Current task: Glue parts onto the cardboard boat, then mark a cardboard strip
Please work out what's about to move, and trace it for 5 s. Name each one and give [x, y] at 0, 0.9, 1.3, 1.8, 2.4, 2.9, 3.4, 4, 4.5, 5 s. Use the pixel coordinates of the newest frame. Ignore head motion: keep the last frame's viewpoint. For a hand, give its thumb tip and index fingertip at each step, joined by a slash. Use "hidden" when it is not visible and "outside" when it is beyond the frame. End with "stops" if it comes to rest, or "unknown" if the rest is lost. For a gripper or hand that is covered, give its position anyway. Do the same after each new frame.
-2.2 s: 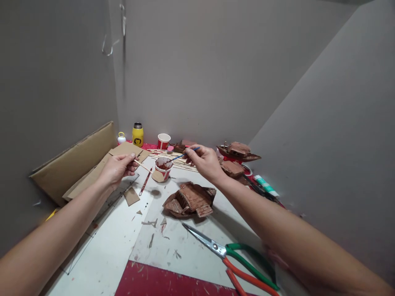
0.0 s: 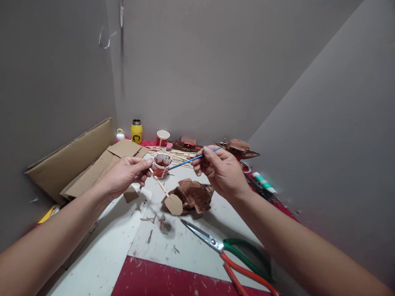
cardboard paddle on a wooden stick: [167, 194] [166, 196] [171, 200] [166, 197] [163, 195] [162, 195] [152, 182] [144, 170] stops
blue paintbrush: [193, 160] [198, 167] [193, 164] [202, 179] [207, 190] [205, 187] [208, 157] [171, 154] [179, 154] [186, 152]
left hand: [157, 163]/[155, 172] [156, 162]/[155, 171] [158, 164]/[160, 175] [155, 160]/[154, 169] [153, 159]/[150, 169] [153, 159]/[151, 168] [143, 152]/[140, 160] [134, 146]/[130, 155] stops
right hand: [204, 148]/[199, 155] [213, 157]/[207, 162] [208, 156]/[201, 159] [221, 167]/[214, 170] [225, 177]/[218, 180] [224, 178]/[217, 181] [220, 152]/[217, 154] [167, 155]/[169, 160] [182, 148]/[183, 154] [192, 145]/[192, 149]

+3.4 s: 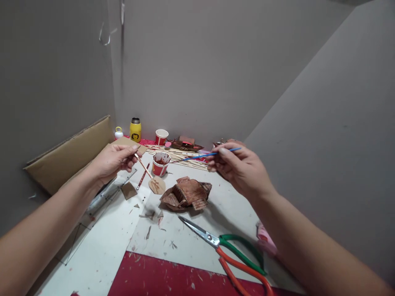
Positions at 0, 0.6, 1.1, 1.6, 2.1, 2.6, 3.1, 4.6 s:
cardboard paddle on a wooden stick: [152, 178] [143, 167] [144, 168] [144, 166] [151, 166] [153, 166] [153, 165] [158, 167]
blue paintbrush: [207, 155] [170, 152] [178, 152] [185, 150] [188, 154] [190, 159] [194, 158] [190, 164]
left hand: [143, 149]/[139, 157] [134, 143]/[130, 152] [133, 143]/[131, 152] [131, 143]/[131, 151] [133, 148]/[136, 155] [136, 146]/[138, 154] [134, 145]/[137, 152] [137, 146]/[139, 155]
right hand: [218, 150]/[215, 152] [166, 153]/[168, 157] [181, 146]/[182, 152] [191, 143]/[191, 148] [196, 147]/[195, 152] [201, 150]/[199, 156] [206, 149]/[204, 153] [202, 155]/[198, 160]

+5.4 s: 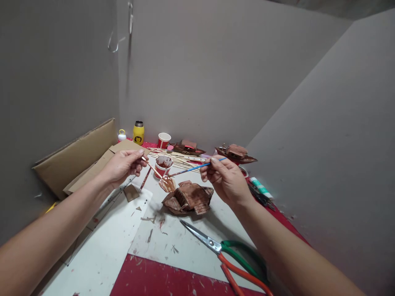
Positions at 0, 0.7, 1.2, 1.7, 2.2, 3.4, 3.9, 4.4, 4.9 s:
cardboard paddle on a wooden stick: [161, 177] [159, 176] [157, 172] [160, 175] [160, 174] [163, 174] [163, 176] [163, 176] [166, 189]
blue paintbrush: [197, 167] [197, 168] [200, 177] [201, 172] [201, 169] [208, 176] [206, 172] [229, 180] [238, 202]
left hand: [147, 151]/[147, 159] [144, 151]/[145, 159] [141, 148]/[144, 156] [145, 149]/[145, 157] [145, 148]/[145, 157] [146, 146]/[145, 156] [147, 148]/[146, 157] [146, 144]/[143, 154] [156, 151]/[148, 163]
right hand: [212, 159]/[207, 163] [214, 160]/[209, 164] [217, 165]/[213, 168] [217, 162]/[213, 166] [220, 159]/[215, 162] [223, 167]/[218, 170] [226, 163]/[221, 167] [254, 166]/[244, 173] [275, 199]/[261, 199]

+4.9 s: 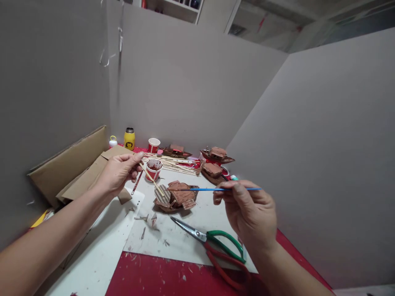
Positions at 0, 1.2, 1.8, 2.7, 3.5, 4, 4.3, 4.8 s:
cardboard paddle on a wooden stick: [157, 187] [165, 216] [164, 217] [163, 210] [172, 208] stops
blue paintbrush: [211, 190] [194, 177] [194, 179] [207, 181] [192, 175] [192, 174] [194, 175] [198, 179]
left hand: [147, 154]/[141, 165] [162, 170]/[152, 185] [163, 171]/[152, 186] [158, 167]/[151, 181] [160, 168]/[158, 180] [162, 169]/[160, 181] [161, 168]/[160, 180] [159, 166]/[159, 178]
right hand: [235, 184]/[226, 186] [212, 170]/[206, 172] [211, 174]/[204, 175] [222, 175]/[216, 176] [206, 171]/[201, 172] [209, 172]/[203, 171] [210, 172]/[204, 172] [216, 177]/[210, 177]

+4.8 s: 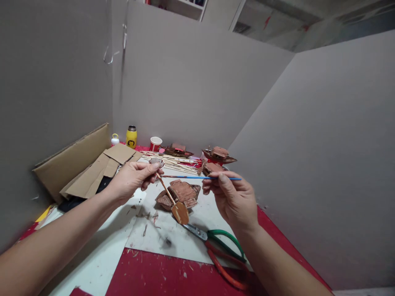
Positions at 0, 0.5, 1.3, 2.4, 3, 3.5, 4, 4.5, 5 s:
cardboard paddle on a wooden stick: [175, 203] [173, 198] [156, 185] [204, 219] [175, 226] [175, 233] [176, 231] [172, 226] [174, 225]
blue paintbrush: [200, 178] [200, 181] [166, 163] stops
pink hot glue gun: [250, 226] [250, 226] [250, 226] [250, 226] [250, 226] [253, 232] [234, 234] [209, 236] [202, 231]
left hand: [162, 164]/[162, 176] [158, 161]/[159, 172] [148, 152]/[145, 160] [200, 179]/[194, 188] [176, 189]/[168, 199] [177, 194]/[170, 204] [177, 193]/[167, 204] [174, 191]/[163, 202] [175, 191]/[164, 203]
right hand: [219, 176]/[212, 175] [218, 175]/[212, 177] [178, 162]/[176, 160] [199, 207]/[197, 210] [250, 245]/[241, 236] [268, 252]/[259, 241] unknown

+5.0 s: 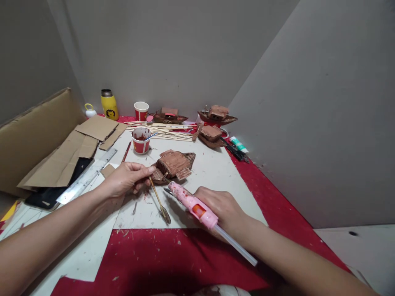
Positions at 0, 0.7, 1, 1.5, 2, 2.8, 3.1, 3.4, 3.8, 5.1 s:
cardboard paddle on a wooden stick: [161, 206] [161, 205] [162, 206] [161, 206] [161, 205] [168, 199] [178, 190] [178, 187] [183, 192] [171, 181]
pink hot glue gun: [193, 206] [191, 205] [191, 206] [191, 204] [189, 204] [239, 186] [243, 183] [246, 180] stops
left hand: [159, 168]/[149, 182] [158, 168]/[149, 182] [157, 167]/[148, 182] [157, 168]/[148, 183] [158, 168]/[149, 182] [160, 166]/[152, 179] [164, 162]/[157, 175] [163, 163]/[155, 175] [163, 169]/[158, 180] [160, 169]/[163, 173]
right hand: [193, 212]/[196, 213] [192, 212]/[197, 214] [193, 210]/[197, 213] [194, 209]/[197, 212] [194, 208]/[197, 211] [231, 193]/[232, 196] unknown

